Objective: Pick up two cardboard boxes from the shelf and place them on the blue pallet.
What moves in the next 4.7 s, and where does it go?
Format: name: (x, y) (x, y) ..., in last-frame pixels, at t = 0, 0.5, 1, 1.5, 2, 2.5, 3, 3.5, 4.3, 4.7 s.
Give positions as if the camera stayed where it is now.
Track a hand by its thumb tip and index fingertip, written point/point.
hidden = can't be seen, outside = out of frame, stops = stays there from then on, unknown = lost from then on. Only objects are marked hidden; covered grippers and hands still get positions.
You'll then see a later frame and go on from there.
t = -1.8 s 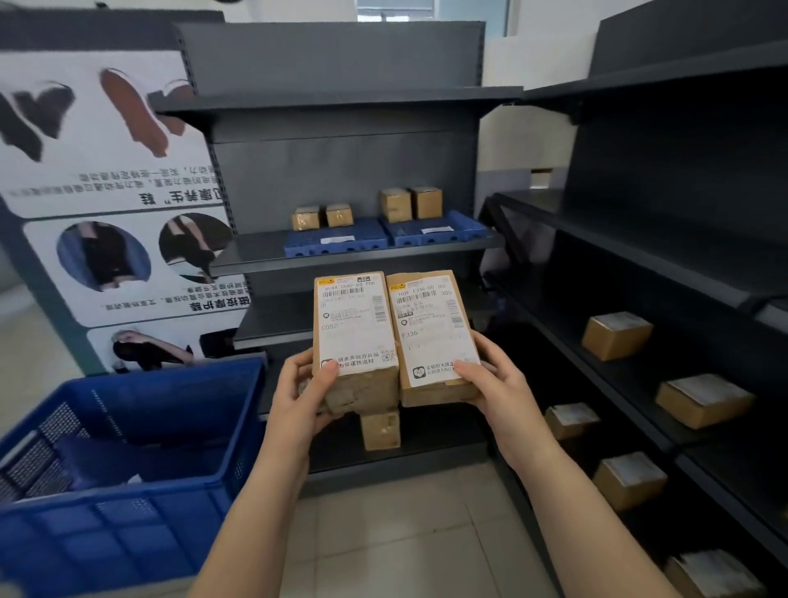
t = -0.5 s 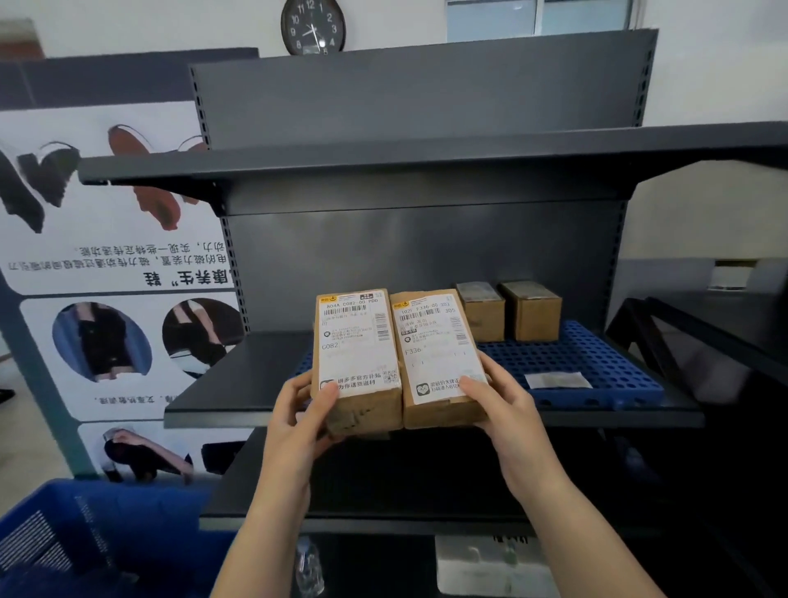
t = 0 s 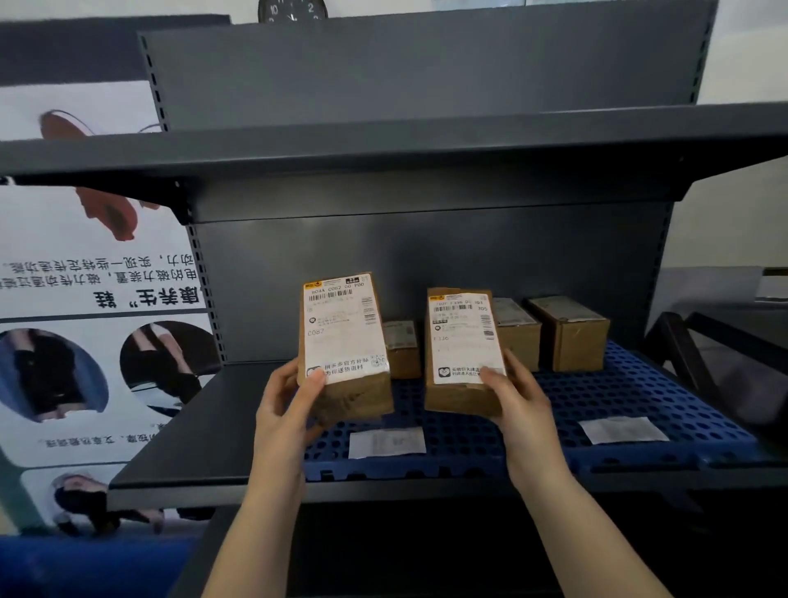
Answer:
tall cardboard box with scribbled end: (345, 348) (329, 336) (323, 339) (338, 337) (370, 334) (498, 343) (642, 342) (659, 348) (609, 337) (601, 329)
flat cardboard box with white label: (463, 350) (451, 361) (445, 363) (442, 346) stops
left hand: (323, 369)/(317, 360) (313, 343)/(311, 339) (305, 349)/(308, 342) (321, 343)/(322, 338) (351, 342)/(352, 334) (492, 348)/(473, 334) (674, 344)/(639, 330) (685, 344)/(671, 335) (635, 351)/(610, 332) (641, 348)/(619, 329)
right hand: (478, 367)/(495, 343) (463, 355)/(477, 348) (435, 383)/(430, 355) (447, 358)/(431, 335) (434, 337)/(431, 318) (533, 351)/(540, 326) (705, 339)/(696, 323) (709, 335)/(698, 330) (643, 315)/(632, 319) (634, 308)/(624, 312)

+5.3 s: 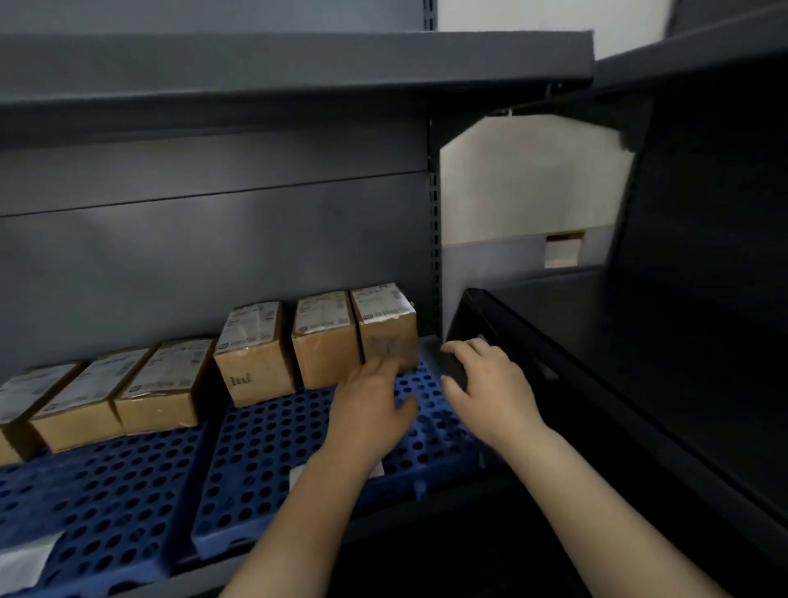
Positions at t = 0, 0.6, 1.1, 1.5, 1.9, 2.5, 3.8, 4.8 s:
left hand: (418, 386)/(409, 351) (494, 535)/(505, 476) outside outside outside outside outside outside
right hand: (439, 366)/(441, 333) (510, 550)/(531, 500) outside unknown

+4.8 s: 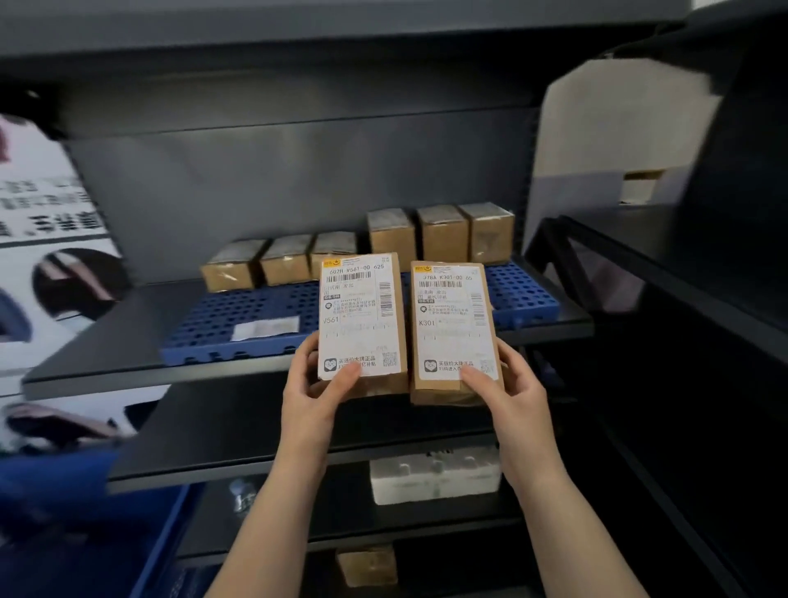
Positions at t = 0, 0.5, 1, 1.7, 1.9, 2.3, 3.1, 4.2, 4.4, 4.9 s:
tall cardboard box with white label: (362, 324) (160, 306) (56, 268) (86, 237) (90, 228) (91, 231) (143, 212) (363, 181) (368, 188) (372, 187)
flat cardboard box with shiny tape: (453, 332) (273, 306) (179, 259) (208, 224) (218, 231) (223, 239) (204, 239) stops
left hand: (359, 369)/(330, 325) (155, 343)/(121, 314) (39, 301)/(15, 276) (82, 251)/(62, 239) (77, 240)/(73, 230) (83, 241)/(73, 231) (111, 229)/(127, 209) (344, 166)/(348, 176) (346, 168)/(348, 183) (353, 168)/(358, 169)
right hand: (458, 364)/(478, 328) (263, 332)/(291, 298) (157, 281)/(189, 252) (191, 222)/(213, 220) (201, 224)/(226, 227) (204, 220)/(237, 229) (158, 225)/(170, 203) (373, 162)/(375, 168) (379, 163)/(380, 172) (387, 160)/(388, 169)

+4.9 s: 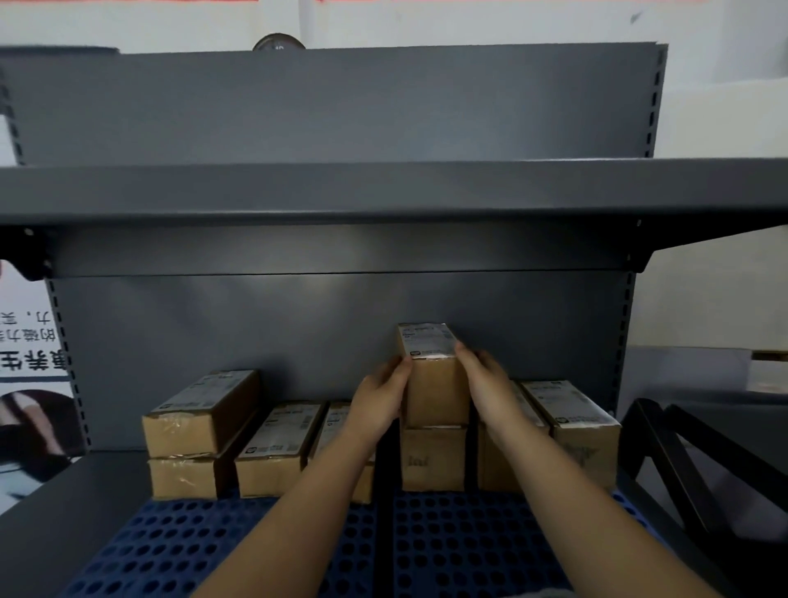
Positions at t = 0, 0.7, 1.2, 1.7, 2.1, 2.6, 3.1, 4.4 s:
tall cardboard box with white label: (432, 374) (432, 368) (430, 357) stops
left hand: (409, 351)/(415, 348) (389, 374)/(378, 351) (403, 453)/(414, 390) outside unknown
right hand: (456, 340)/(455, 344) (428, 363)/(454, 334) (466, 465)/(499, 407) outside unknown

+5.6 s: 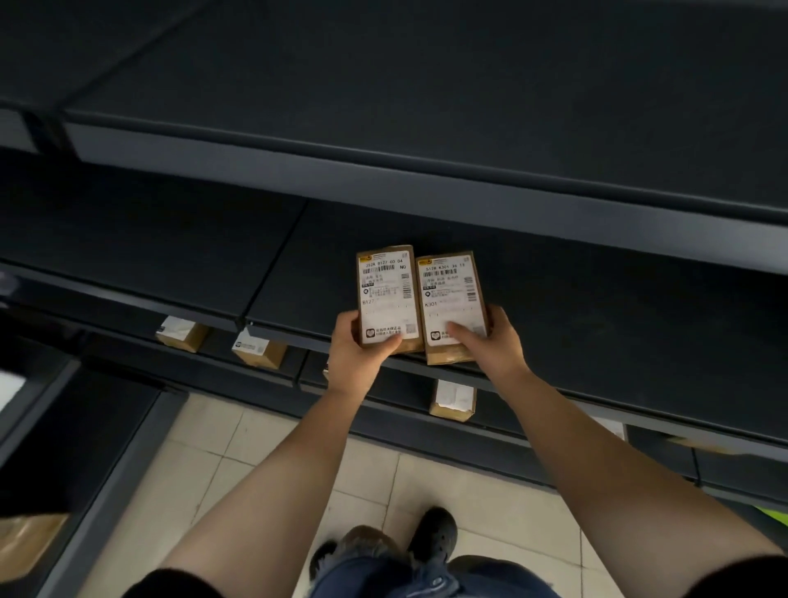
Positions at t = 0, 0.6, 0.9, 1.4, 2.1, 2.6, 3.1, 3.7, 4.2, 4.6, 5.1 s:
small cardboard box with white label: (388, 298) (97, 351) outside outside hidden hidden hidden hidden hidden hidden hidden
small cardboard box with white label: (452, 306) (172, 335) outside outside outside hidden hidden hidden hidden hidden hidden
left hand: (399, 338)/(369, 315) (94, 404)/(34, 381) outside outside unknown
right hand: (447, 326)/(472, 304) (187, 367)/(191, 326) outside outside outside unknown

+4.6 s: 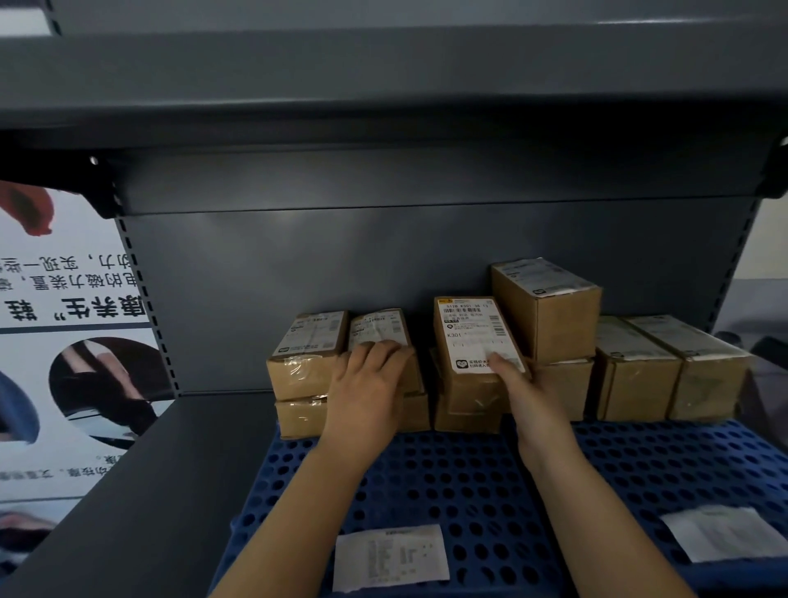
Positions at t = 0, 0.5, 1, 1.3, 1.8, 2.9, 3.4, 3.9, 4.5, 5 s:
small cardboard box with white label: (478, 353) (478, 353) (470, 346) (467, 343) (463, 343) (428, 359) hidden hidden hidden hidden
left hand: (395, 395)/(407, 353) (463, 399)/(449, 350) (447, 388)/(436, 342) (446, 382)/(432, 333) (432, 388)/(422, 340) (539, 495)/(536, 418) outside unknown
right hand: (488, 350)/(494, 344) (495, 348)/(500, 344) (492, 341)/(493, 342) (483, 339)/(485, 342) (478, 339)/(481, 341) (567, 517)/(594, 459) outside unknown

